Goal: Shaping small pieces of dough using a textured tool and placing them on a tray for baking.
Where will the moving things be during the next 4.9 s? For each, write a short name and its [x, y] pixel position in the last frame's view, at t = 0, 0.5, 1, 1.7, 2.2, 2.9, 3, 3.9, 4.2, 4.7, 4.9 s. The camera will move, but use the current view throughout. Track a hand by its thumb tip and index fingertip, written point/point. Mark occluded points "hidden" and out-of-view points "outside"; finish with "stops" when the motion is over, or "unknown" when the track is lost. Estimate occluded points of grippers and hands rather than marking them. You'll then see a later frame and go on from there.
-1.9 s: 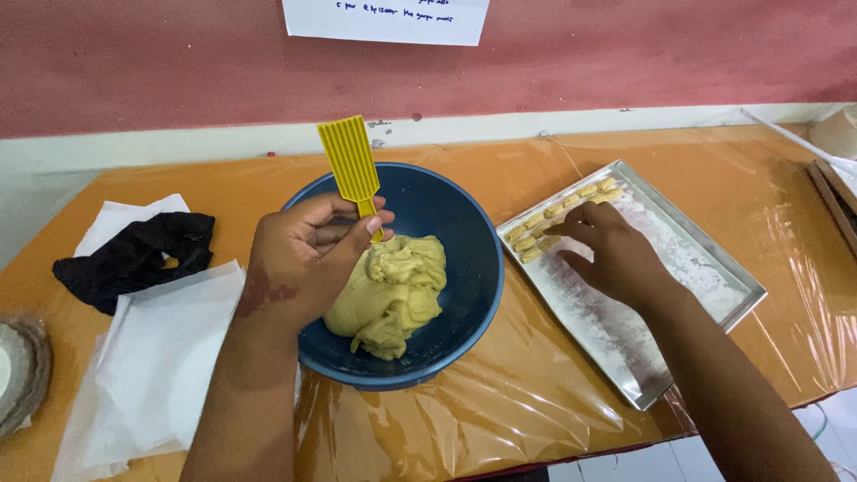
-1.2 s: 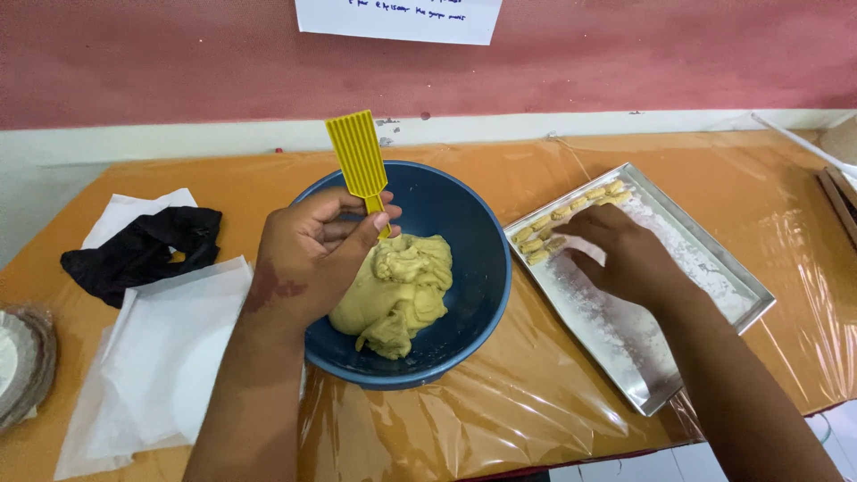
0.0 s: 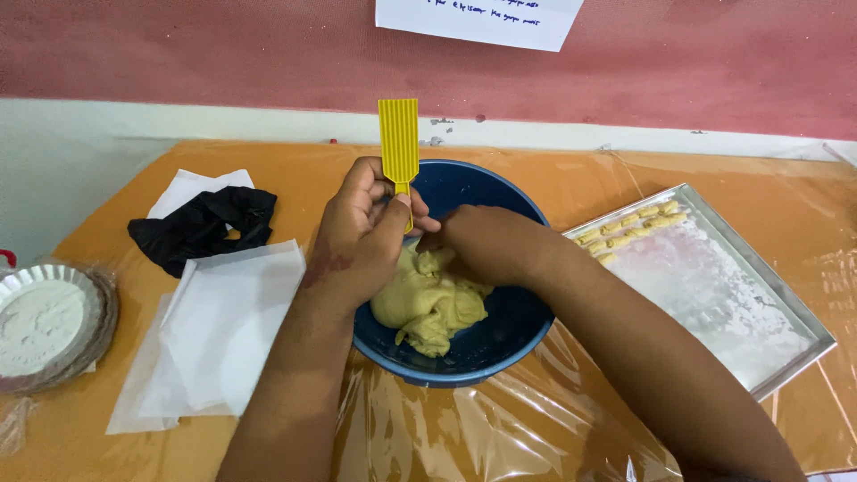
yellow ridged plastic paddle: [399, 147] [406, 152] [403, 158] [410, 179] [415, 185] [429, 206] [430, 205] [412, 177] [401, 158] stops
small piece of dough: hidden [443, 216] [447, 202] [441, 203] [441, 210] [481, 135] [477, 139] [455, 179] [445, 193] [434, 202] [430, 191]
left hand: [401, 196]/[410, 180] [397, 199]/[400, 183] [435, 211]/[411, 189] [429, 198]/[427, 192] [425, 218]/[421, 230] [425, 230]/[426, 223] [418, 230]/[418, 224] [417, 193]/[416, 194] [413, 182]/[422, 199] [430, 197]/[422, 184] [430, 204]/[417, 194]
right hand: [449, 271]/[439, 257] [433, 221]/[418, 217] [429, 215]/[417, 192] [430, 227]/[419, 191] [431, 210]/[423, 200] [493, 138]/[485, 122] [487, 139]/[471, 120] [439, 193]/[429, 160] [445, 178]/[429, 185] [422, 219]/[430, 186] [433, 194]/[430, 183]

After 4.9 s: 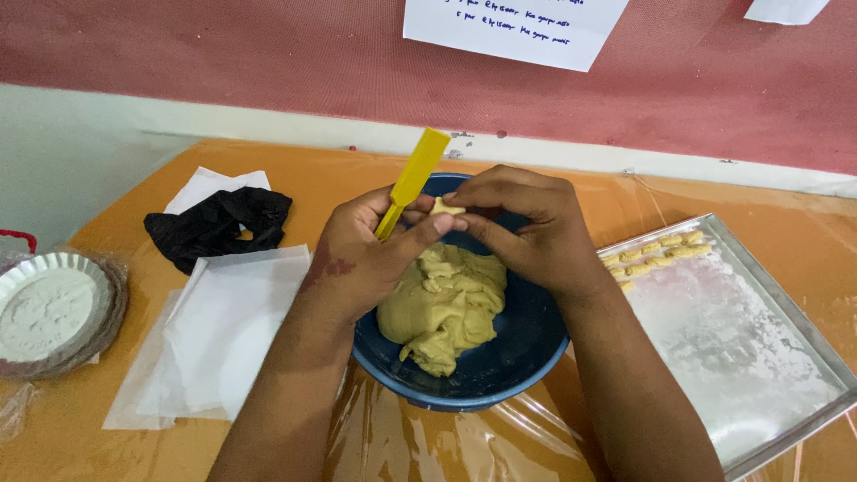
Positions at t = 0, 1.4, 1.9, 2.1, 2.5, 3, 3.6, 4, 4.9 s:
yellow ridged plastic paddle: [416, 174] [425, 176] [429, 186] [429, 186] [434, 188] [426, 186] [395, 155] [432, 172] [415, 174]
small piece of dough: [446, 208] [445, 209] [444, 208] [439, 207] [446, 212] [441, 214] [426, 196] [459, 203] [481, 201]
left hand: [446, 221]/[433, 209] [441, 209]/[433, 195] [451, 212]/[446, 205] [445, 212]/[439, 201] [445, 218]/[437, 208] [441, 216]/[430, 203] [413, 179]/[418, 198] [428, 190]/[451, 198] [410, 204]/[426, 190]
right hand: [449, 211]/[447, 200] [458, 207]/[451, 198] [449, 217]/[446, 209] [444, 216]/[439, 209] [452, 210]/[455, 204] [507, 157]/[505, 149] [453, 232]/[444, 215] [449, 203]/[446, 189] [482, 186]/[468, 196]

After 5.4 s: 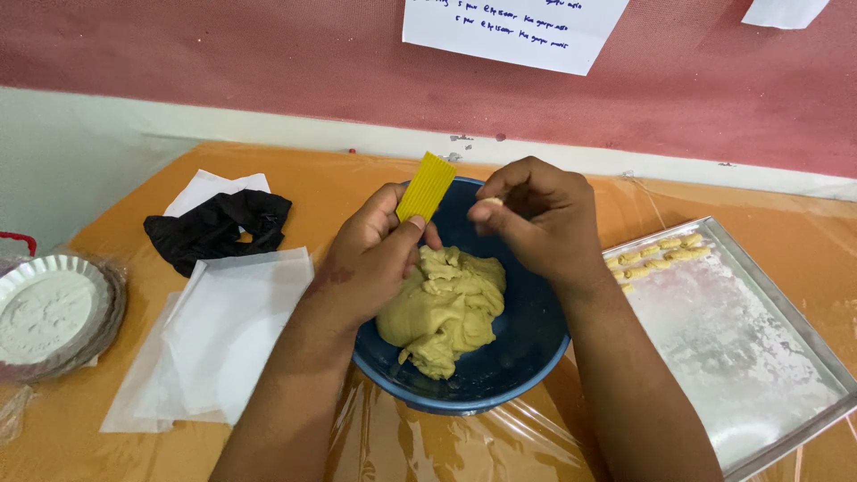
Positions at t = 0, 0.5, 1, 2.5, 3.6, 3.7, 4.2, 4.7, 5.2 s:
yellow ridged plastic paddle: [424, 191] [429, 198] [431, 210] [432, 226] [425, 238] [422, 240] [427, 234] stops
small piece of dough: [491, 202] [479, 198] [460, 201] [449, 226] [454, 236] [457, 237] [451, 221] stops
left hand: [415, 223]/[436, 211] [421, 221]/[443, 214] [430, 226]/[447, 231] [447, 232]/[438, 262] [436, 225]/[434, 270] [438, 222]/[434, 269] [449, 235]/[432, 260] stops
right hand: [468, 208]/[479, 191] [457, 208]/[474, 187] [456, 202]/[451, 179] [458, 218]/[449, 191] [455, 211]/[444, 221] [458, 206]/[446, 220] [460, 217]/[441, 215] [459, 227]/[439, 199] [465, 214]/[440, 195]

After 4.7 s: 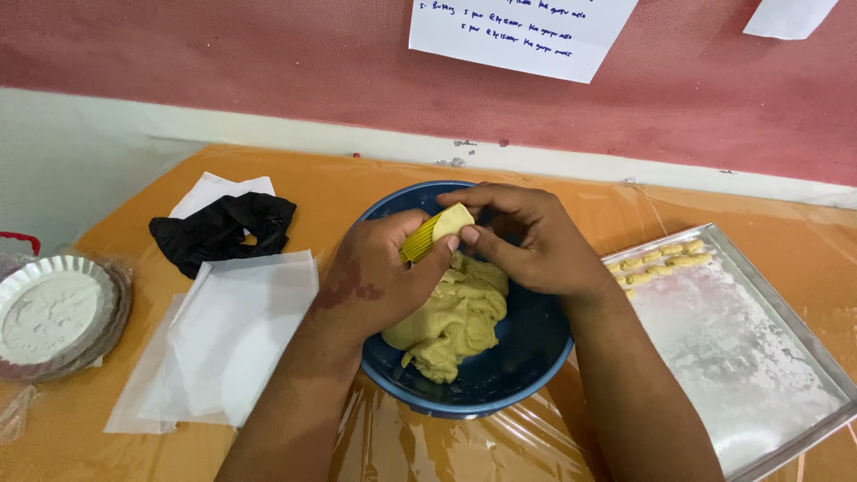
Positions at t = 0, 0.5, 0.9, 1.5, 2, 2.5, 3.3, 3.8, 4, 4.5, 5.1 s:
yellow ridged plastic paddle: [428, 236] [429, 234] [447, 225] [435, 231] [425, 235] [433, 244] [432, 237] [432, 244] [432, 238] [434, 231] [447, 235]
small piece of dough: [453, 221] [455, 220] [459, 236] [464, 242] [450, 222] [457, 233] [460, 233] [455, 232] [459, 226] stops
left hand: [449, 240]/[433, 258] [449, 241]/[438, 260] [439, 233]/[435, 276] [444, 227]/[439, 275] [453, 223]/[432, 264] [451, 246]/[436, 275] [448, 232]/[432, 275] [452, 243]/[428, 277] [447, 241]/[428, 274] [452, 238]/[444, 275] [438, 218]/[440, 273]
right hand: [464, 231]/[444, 203] [470, 218]/[445, 199] [468, 218]/[452, 213] [468, 214]/[451, 224] [472, 225]/[443, 204] [470, 221]/[450, 215] [471, 212]/[455, 214] [471, 214]/[452, 216] [479, 211]/[449, 200] [471, 221]/[452, 196] [468, 221]/[451, 196]

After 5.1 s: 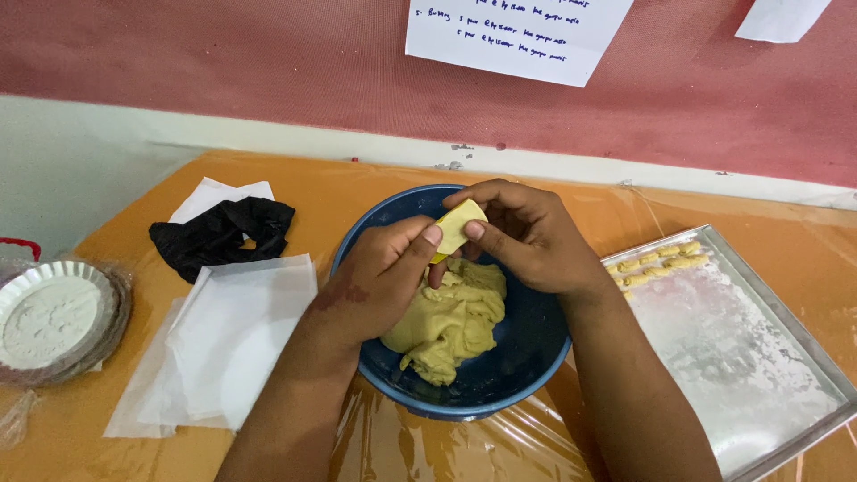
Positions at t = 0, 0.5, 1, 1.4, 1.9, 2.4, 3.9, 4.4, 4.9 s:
left hand: [434, 221]/[437, 276] [444, 235]/[433, 282] [446, 246]/[435, 281] [449, 243]/[439, 278] [447, 236]/[439, 276] [448, 246]/[446, 276] [440, 229]/[447, 278] [439, 246]/[459, 251] [432, 242]/[457, 259]
right hand: [464, 224]/[447, 200] [463, 224]/[446, 200] [474, 229]/[450, 199] [472, 229]/[448, 193] [470, 226]/[448, 195] [474, 223]/[451, 196] [451, 239]/[427, 193] [466, 222]/[452, 194] [465, 222]/[451, 197]

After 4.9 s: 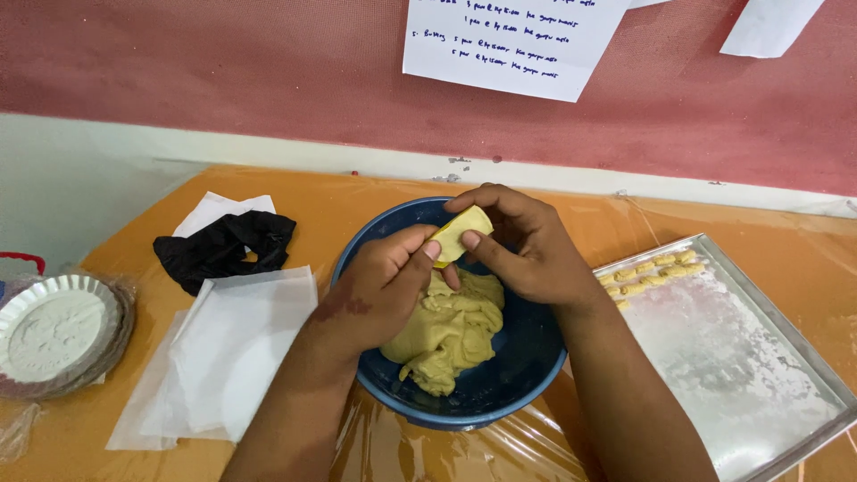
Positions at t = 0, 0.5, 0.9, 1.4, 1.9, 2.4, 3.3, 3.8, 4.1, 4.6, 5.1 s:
yellow ridged plastic paddle: [447, 241] [437, 254] [446, 241] [446, 239] [448, 237] [447, 234] [446, 236] [442, 237] [448, 236] [449, 235] [439, 213]
small piece of dough: [461, 233] [467, 239] [458, 230] [456, 231] [459, 226] [457, 225] [456, 228] [452, 230] [457, 228] [458, 227] [443, 202]
left hand: [429, 253]/[454, 269] [445, 265]/[462, 268] [429, 253]/[453, 268] [421, 240]/[449, 260] [427, 237]/[463, 258] [428, 245]/[470, 239] [437, 255]/[466, 251] [441, 257]/[455, 257] [440, 262]/[465, 254] [429, 268]/[466, 241] [424, 237]/[440, 222]
right hand: [461, 233]/[447, 208] [459, 230]/[452, 226] [452, 243]/[443, 197] [476, 227]/[449, 193] [448, 254]/[442, 189] [449, 252]/[448, 183] [452, 257]/[447, 206] [486, 212]/[465, 206] [495, 208]/[469, 204] [520, 192]/[468, 198] [444, 251]/[437, 204]

